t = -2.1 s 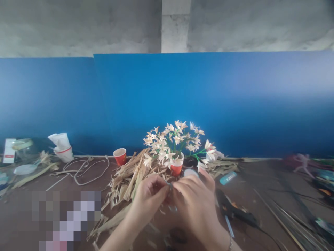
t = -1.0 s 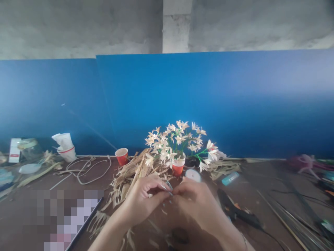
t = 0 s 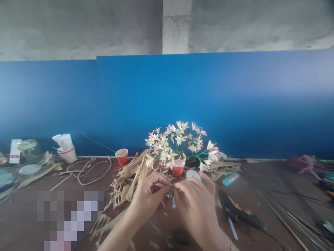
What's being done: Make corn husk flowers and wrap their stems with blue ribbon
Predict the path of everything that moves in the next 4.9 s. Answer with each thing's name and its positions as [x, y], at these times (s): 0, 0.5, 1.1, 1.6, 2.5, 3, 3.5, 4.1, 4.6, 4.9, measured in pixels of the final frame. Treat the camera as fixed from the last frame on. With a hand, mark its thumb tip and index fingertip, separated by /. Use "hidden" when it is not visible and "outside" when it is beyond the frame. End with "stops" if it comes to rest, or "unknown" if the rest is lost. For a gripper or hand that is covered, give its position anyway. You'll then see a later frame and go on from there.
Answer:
light blue ribbon: [172, 197] [172, 197] [172, 196] [171, 192] [173, 195] [177, 188] [171, 194] [171, 195] [170, 194] [169, 201]
left hand: [173, 186]/[170, 189] [174, 186]/[171, 189] [171, 187]/[170, 190] [173, 192]/[167, 198] [173, 189]/[169, 192] [173, 200]/[169, 201] [172, 189]/[167, 195] [170, 187]/[169, 189] [173, 188]/[169, 194] [171, 182]/[168, 188]
right hand: [179, 186]/[173, 189] [180, 186]/[175, 189] [177, 190]/[175, 196] [172, 200]/[172, 203] [179, 187]/[175, 192] [171, 206]/[173, 206] [175, 194]/[173, 196] [176, 189]/[174, 197] [173, 198]/[173, 202] [175, 186]/[173, 190]

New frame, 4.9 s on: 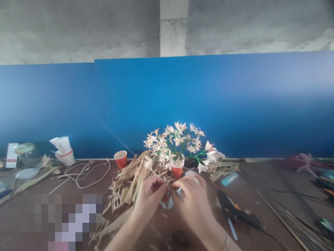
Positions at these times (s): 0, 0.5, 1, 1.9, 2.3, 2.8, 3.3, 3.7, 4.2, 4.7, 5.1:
light blue ribbon: [169, 203] [171, 202] [170, 196] [169, 200] [169, 197] [169, 197] [172, 198] [169, 189] [169, 199] stops
left hand: [170, 183]/[167, 189] [171, 184]/[167, 186] [171, 185]/[168, 191] [171, 185]/[166, 187] [170, 186]/[166, 188] [168, 185]/[164, 190] [172, 195]/[167, 201] [172, 201]/[169, 206] [170, 186]/[167, 191] stops
right hand: [174, 188]/[172, 192] [175, 186]/[172, 191] [171, 194]/[173, 201] [174, 186]/[172, 192] [169, 190]/[169, 195] [173, 184]/[168, 186] [172, 191]/[170, 193] [171, 193]/[171, 197] [173, 189]/[171, 192] [174, 186]/[172, 191] [174, 186]/[170, 186]

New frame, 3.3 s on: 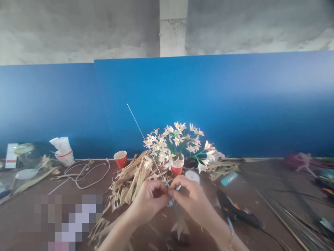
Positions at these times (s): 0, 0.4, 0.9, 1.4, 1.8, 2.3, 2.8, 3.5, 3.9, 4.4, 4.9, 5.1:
light blue ribbon: [172, 197] [169, 188] [169, 199] [171, 199] [170, 199] [167, 192] [167, 195] [169, 195] [169, 192] stops
left hand: [172, 194]/[167, 201] [172, 200]/[168, 206] [170, 186]/[166, 191] [169, 186]/[165, 188] [168, 186]/[164, 190] [167, 188]/[166, 189] [169, 188]/[164, 192] [168, 187]/[167, 188] [170, 191]/[167, 196] [170, 187]/[166, 191] stops
right hand: [171, 191]/[170, 192] [170, 193]/[171, 197] [172, 189]/[170, 192] [173, 185]/[171, 191] [174, 186]/[169, 186] [169, 191]/[169, 194] [167, 195]/[168, 197] [172, 189]/[169, 192] [169, 198]/[170, 204] [170, 193]/[169, 197] [172, 190]/[171, 195] [168, 195]/[169, 199]

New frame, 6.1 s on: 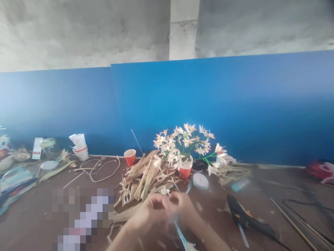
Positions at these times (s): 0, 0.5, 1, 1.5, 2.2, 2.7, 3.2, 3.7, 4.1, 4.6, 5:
corn husk flower on long wire stem: [162, 196] [162, 198] [161, 194] [161, 195] [162, 192] [161, 192] [162, 192] [165, 194] [166, 198] [166, 194] [174, 192]
light blue ribbon: [187, 190] [172, 214] [167, 200] [166, 199] [169, 201] [167, 200] [169, 199] [169, 198] [183, 190] [170, 199] [178, 199]
corn husk flower with short blue stem: [165, 190] [184, 200] [182, 210] [179, 210] hidden hidden hidden [189, 227] [190, 229] [193, 225] [195, 221]
left hand: [172, 215]/[168, 216] [165, 201]/[162, 204] [162, 199]/[160, 203] [162, 192]/[159, 197] [166, 191]/[163, 197] [166, 191]/[162, 196] [167, 191]/[164, 196] [167, 198]/[166, 199] [167, 198]/[166, 200] [170, 197]/[168, 198] [178, 195]/[175, 198]
right hand: [169, 202]/[169, 207] [173, 193]/[173, 197] [172, 205]/[169, 208] [174, 194]/[167, 192] [175, 197]/[171, 201] [172, 198]/[169, 200] [174, 194]/[171, 201] [172, 204]/[171, 205] [170, 205]/[171, 209] [175, 199]/[172, 203] [180, 204]/[179, 207]

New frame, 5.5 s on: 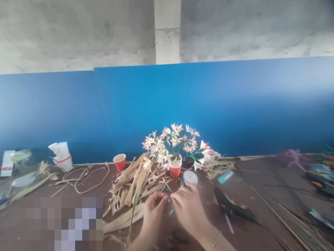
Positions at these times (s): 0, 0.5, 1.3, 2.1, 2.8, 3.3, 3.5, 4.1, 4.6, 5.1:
corn husk flower on long wire stem: [165, 195] [170, 207] [166, 199] stops
light blue ribbon: [171, 206] [177, 196] [178, 192] stops
corn husk flower with short blue stem: [191, 226] [198, 235] hidden hidden hidden hidden hidden hidden hidden hidden
left hand: [168, 195]/[166, 200] [173, 209]/[170, 213] [171, 202]/[168, 204] [169, 202]/[167, 204] [168, 200]/[165, 206] [168, 199]/[165, 206] [169, 200]/[166, 204] stops
right hand: [175, 197]/[171, 204] [177, 216]/[179, 227] [176, 201]/[173, 208] [174, 202]/[170, 208] [170, 209]/[169, 209] [174, 203]/[174, 211] [174, 201]/[174, 209] [175, 200]/[173, 206] stops

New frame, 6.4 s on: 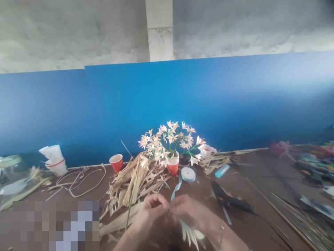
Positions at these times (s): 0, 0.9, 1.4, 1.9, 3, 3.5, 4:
corn husk flower on long wire stem: [167, 205] [164, 197] [164, 197] [163, 198] [163, 197] [163, 198] [167, 204]
left hand: [168, 205]/[165, 209] [168, 196]/[164, 202] [167, 198]/[164, 202] [166, 201]/[162, 202] [167, 198]/[163, 201] [166, 198]/[164, 203] [166, 200]/[163, 205]
right hand: [171, 214]/[173, 219] [174, 197]/[173, 205] [173, 197]/[173, 205] [173, 197]/[172, 206] [174, 198]/[173, 205] [173, 200]/[171, 205] [171, 211]/[176, 218]

